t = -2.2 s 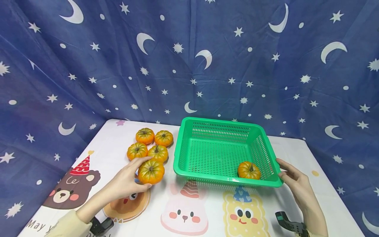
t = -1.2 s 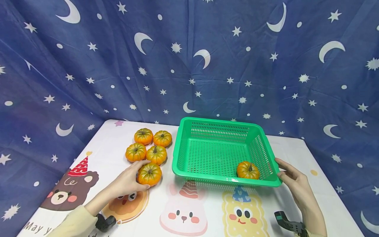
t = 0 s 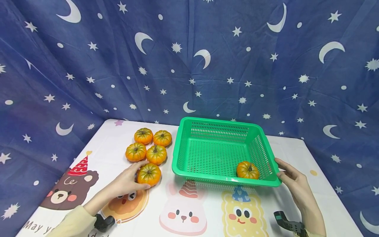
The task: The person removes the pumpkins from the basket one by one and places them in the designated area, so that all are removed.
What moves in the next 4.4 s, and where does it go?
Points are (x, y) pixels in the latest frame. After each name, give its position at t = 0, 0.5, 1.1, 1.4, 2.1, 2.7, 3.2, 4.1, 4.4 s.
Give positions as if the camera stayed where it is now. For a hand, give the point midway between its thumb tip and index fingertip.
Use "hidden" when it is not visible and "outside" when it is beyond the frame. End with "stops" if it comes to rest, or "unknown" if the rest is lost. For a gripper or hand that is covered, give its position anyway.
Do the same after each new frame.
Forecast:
left hand: (149, 173) (148, 169) (152, 160) (157, 153) (175, 141) (193, 139) (210, 136) (235, 138) (241, 140)

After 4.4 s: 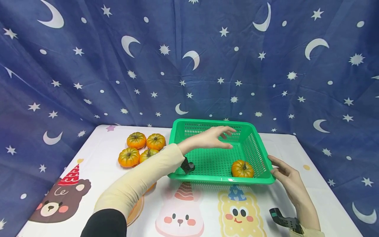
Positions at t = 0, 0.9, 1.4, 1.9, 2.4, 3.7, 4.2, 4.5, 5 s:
small orange pumpkin: (242, 170) (242, 170) (242, 170) (242, 170) (242, 170) (243, 170) (243, 169) (242, 165) (242, 158)
left hand: (234, 139) (236, 145) (242, 152) (244, 161) (243, 168) (242, 170) (240, 169) (240, 164) (239, 158)

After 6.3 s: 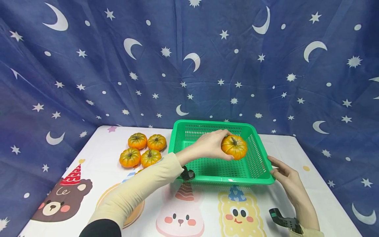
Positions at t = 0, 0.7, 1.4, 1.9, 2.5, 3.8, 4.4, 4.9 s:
small orange pumpkin: (234, 147) (216, 153) (194, 158) (176, 159) (154, 161) (124, 172) (120, 176) (120, 177)
left hand: (232, 147) (214, 153) (193, 158) (174, 160) (151, 162) (123, 173) (119, 178) (119, 179)

